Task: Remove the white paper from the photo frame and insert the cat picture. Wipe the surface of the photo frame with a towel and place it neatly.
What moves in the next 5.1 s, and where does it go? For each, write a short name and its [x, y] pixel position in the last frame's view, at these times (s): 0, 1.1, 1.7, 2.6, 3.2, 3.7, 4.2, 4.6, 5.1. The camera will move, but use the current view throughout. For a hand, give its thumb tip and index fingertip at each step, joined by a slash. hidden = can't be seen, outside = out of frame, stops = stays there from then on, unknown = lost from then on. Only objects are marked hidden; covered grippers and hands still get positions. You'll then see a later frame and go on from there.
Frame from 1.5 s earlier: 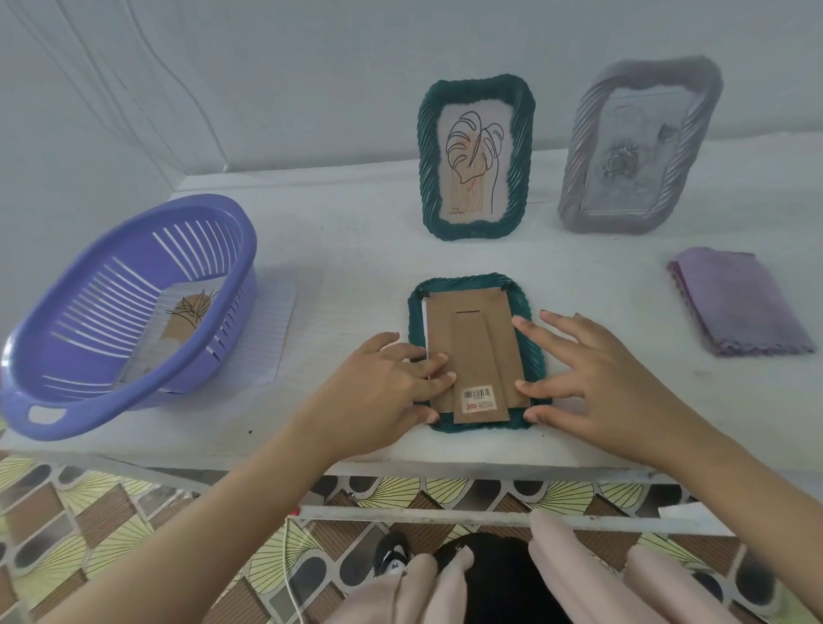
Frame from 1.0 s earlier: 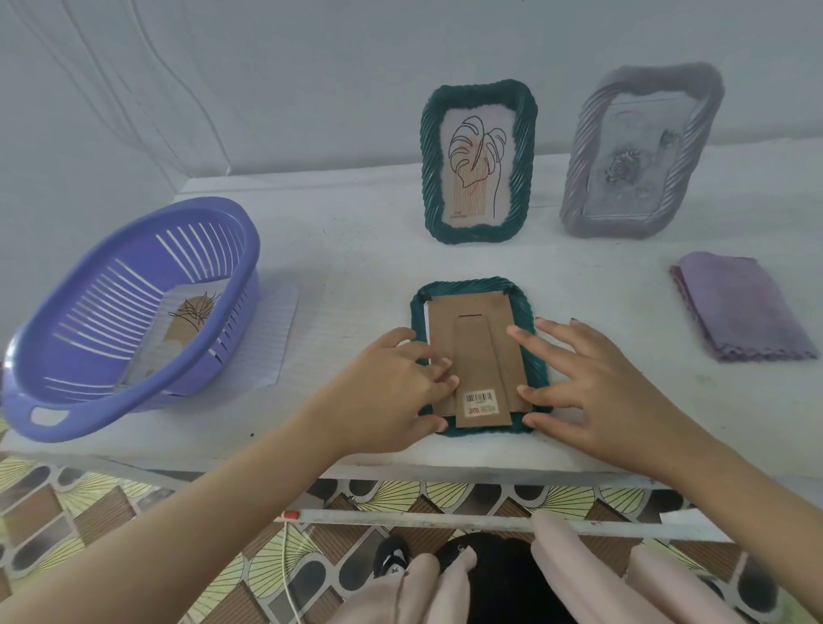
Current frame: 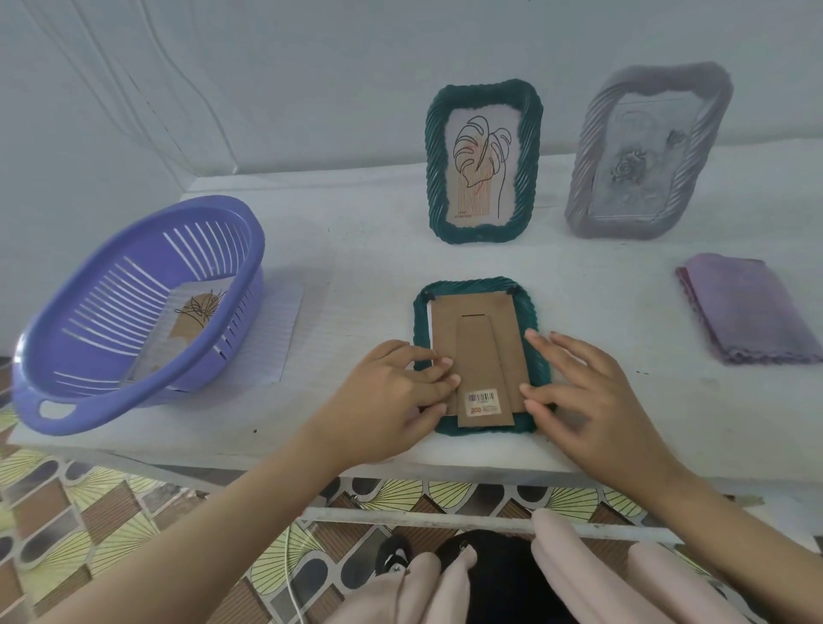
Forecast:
green photo frame with cat picture: [478, 355] [484, 336] [424, 318] [511, 349] [512, 341] stops
folded purple towel: [750, 310] [750, 310] [750, 310] [750, 310] [738, 288] [715, 277] [525, 324] [507, 338] [511, 349]
left hand: [443, 405]/[453, 385] [469, 364]/[462, 293] [401, 274]/[390, 219] [455, 340]/[453, 301] [497, 409]/[471, 299] [500, 405]/[473, 302] [493, 399]/[470, 305] [491, 399]/[468, 303] [490, 399]/[464, 302]
right hand: [527, 398]/[516, 401] [548, 345]/[567, 292] [558, 319]/[528, 298] [570, 355]/[568, 308] [681, 309]/[709, 276] [747, 294]/[725, 271] [541, 335]/[525, 302] [511, 365]/[486, 326] [507, 378]/[483, 341]

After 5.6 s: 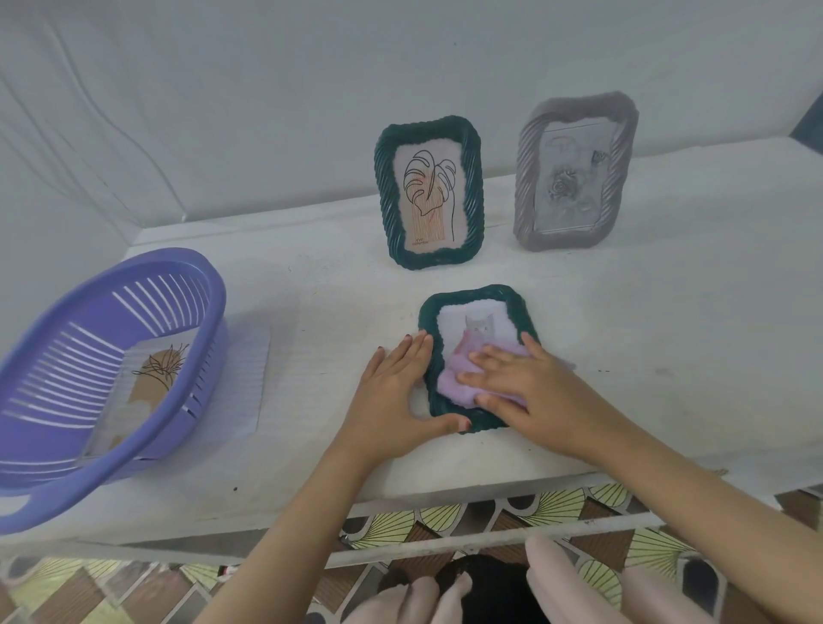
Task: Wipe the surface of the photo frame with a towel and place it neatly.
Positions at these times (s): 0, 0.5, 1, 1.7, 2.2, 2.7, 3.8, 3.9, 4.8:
green photo frame with cat picture: [480, 356] [480, 356] [480, 356] [484, 357] [473, 346] [413, 317] [313, 222] stops
folded purple towel: [476, 367] [475, 339] [587, 311] [632, 339] stops
left hand: [470, 418]/[434, 328] [471, 420]/[435, 326] [471, 418]/[433, 326] [471, 415]/[432, 326] [405, 354]/[406, 308] [352, 330]/[338, 274] [246, 203]/[233, 171] [245, 204]/[233, 174] [260, 250]/[238, 195]
right hand: [475, 390]/[452, 365] [472, 359]/[453, 340] [604, 310]/[589, 290] [528, 358]/[538, 313] [517, 348]/[521, 291] [460, 270]/[464, 209] [345, 159]/[322, 138] [343, 162]/[320, 146] [360, 221]/[349, 168]

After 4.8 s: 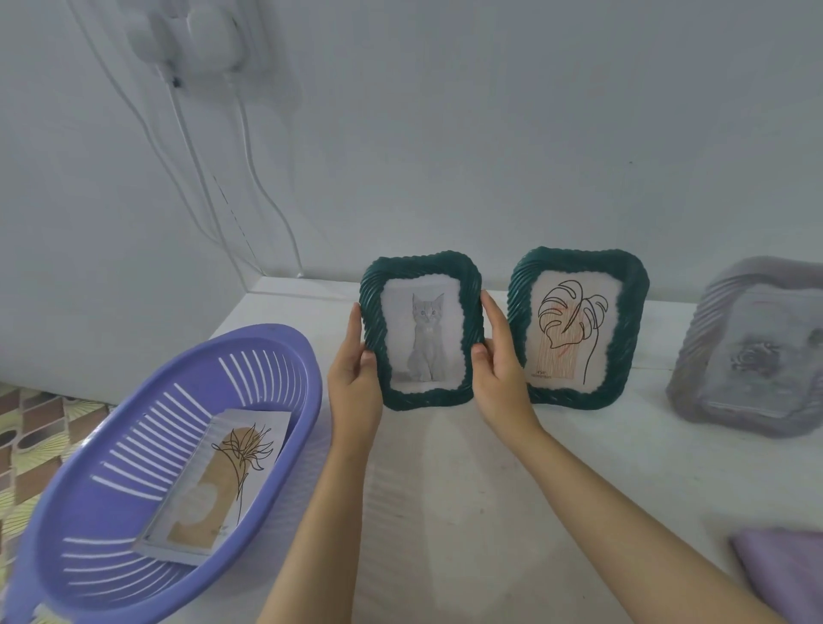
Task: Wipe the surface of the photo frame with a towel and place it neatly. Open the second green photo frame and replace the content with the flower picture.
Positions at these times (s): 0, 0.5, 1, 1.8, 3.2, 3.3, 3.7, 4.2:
green photo frame: [576, 328] [576, 328] [576, 328] [625, 443] [622, 545] [620, 553] [598, 566] [607, 591]
brown cardboard frame backing: hidden hidden hidden hidden [625, 544] [621, 549] [599, 565] [608, 595]
monstera leaf picture: [572, 331] [572, 331] [572, 331] [625, 443] hidden hidden hidden hidden
left hand: [365, 353]/[360, 300] [370, 365]/[350, 313] [538, 393]/[538, 333] [537, 486]/[550, 406] [543, 548]/[574, 481] [534, 555]/[566, 488] [512, 559]/[540, 501] outside/[607, 601]
right hand: [480, 344]/[482, 289] [480, 362]/[487, 305] [623, 382]/[646, 320] [702, 510]/[724, 429] [718, 565]/[730, 498] [714, 579]/[732, 510] [686, 605]/[711, 533] outside/[626, 608]

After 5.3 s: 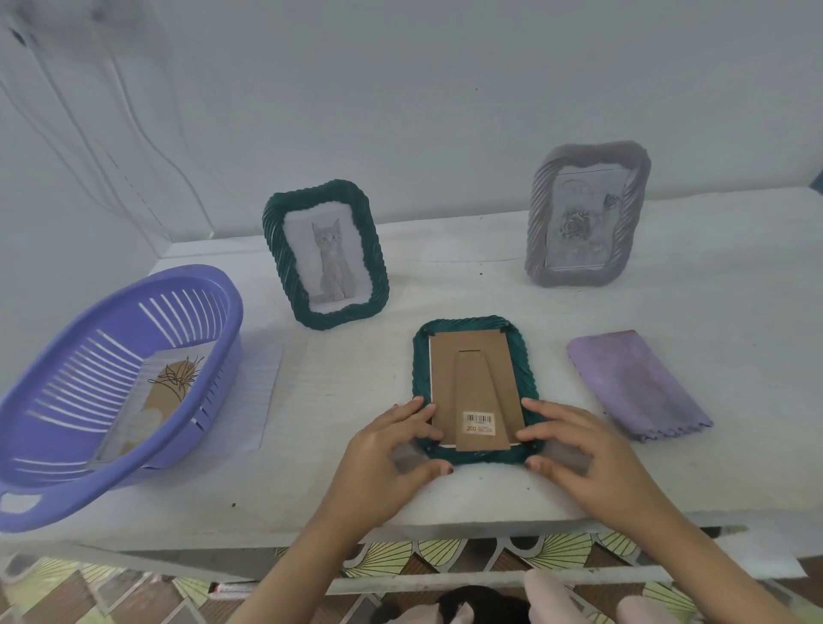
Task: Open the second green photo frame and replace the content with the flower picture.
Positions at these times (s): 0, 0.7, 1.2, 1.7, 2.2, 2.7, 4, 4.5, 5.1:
left hand: [453, 464]/[451, 429] [452, 456]/[458, 435] [476, 393]/[443, 330] [473, 394]/[433, 328] [474, 395]/[437, 319] [477, 396]/[428, 336] [476, 401]/[430, 333] [476, 396]/[437, 325] [470, 390]/[438, 321]
right hand: [527, 462]/[509, 431] [519, 456]/[510, 450] [476, 380]/[498, 325] [480, 382]/[500, 325] [479, 380]/[499, 318] [479, 383]/[507, 334] [487, 382]/[503, 338] [484, 377]/[500, 325] [484, 374]/[498, 318]

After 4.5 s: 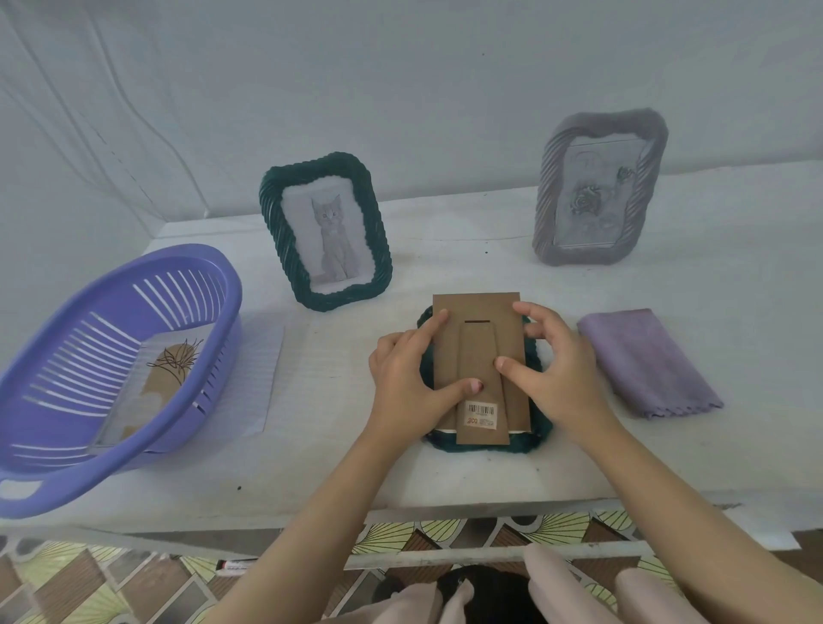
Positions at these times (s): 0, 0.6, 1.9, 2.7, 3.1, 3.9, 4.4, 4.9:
brown cardboard frame backing: [481, 367] [477, 362] [457, 259] stops
monstera leaf picture: hidden hidden [479, 382] [483, 377] [486, 372] [387, 347] [262, 365] [246, 399]
purple plastic basket: [117, 373] [117, 373] [117, 373] [117, 373] [117, 373] [117, 373] [89, 366] [86, 361]
left hand: [485, 377]/[444, 304] [479, 371]/[445, 300] [450, 276]/[442, 241] [461, 370]/[441, 309] [463, 369]/[446, 310] [299, 346]/[302, 320] [153, 373]/[180, 346] [138, 347]/[157, 319]
right hand: [492, 357]/[510, 304] [493, 354]/[507, 297] [474, 270]/[479, 239] [501, 358]/[508, 319] [512, 357]/[519, 319] [430, 335]/[416, 317] [308, 354]/[293, 337] [267, 367]/[252, 351]

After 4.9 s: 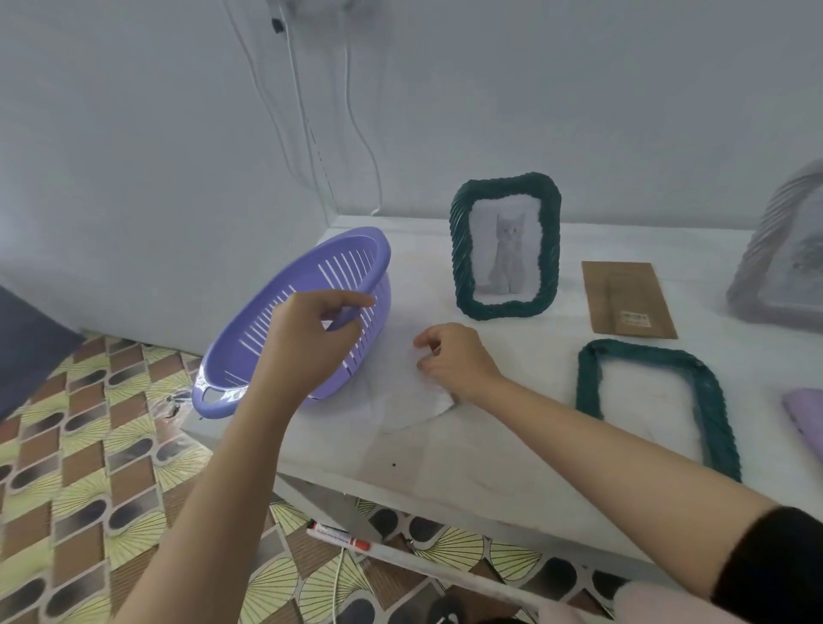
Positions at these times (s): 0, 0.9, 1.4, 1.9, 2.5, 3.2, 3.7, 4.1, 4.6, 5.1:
monstera leaf picture: [409, 386] [394, 376] [401, 381] stops
flower picture: [355, 342] [355, 342] [355, 342] [355, 342] [330, 359] [360, 298] [578, 302] [677, 396] [664, 418] [661, 429]
purple plastic basket: [296, 322] [300, 323] [309, 329] [316, 337] stops
left hand: [355, 320]/[376, 300] [358, 323]/[378, 305] [378, 344]/[397, 324] [347, 346]/[349, 319] [250, 373]/[254, 354] [339, 321]/[334, 290] [511, 313]/[538, 306] [622, 383]/[647, 375] [625, 419]/[638, 395] [624, 431]/[619, 381]
right hand: [429, 361]/[415, 343] [423, 360]/[417, 340] [428, 353]/[427, 333] [447, 311]/[439, 296] [378, 328]/[368, 317] [398, 256]/[399, 237] [623, 307]/[625, 297] [736, 395]/[759, 372] [713, 433]/[708, 411] [698, 434]/[702, 394]

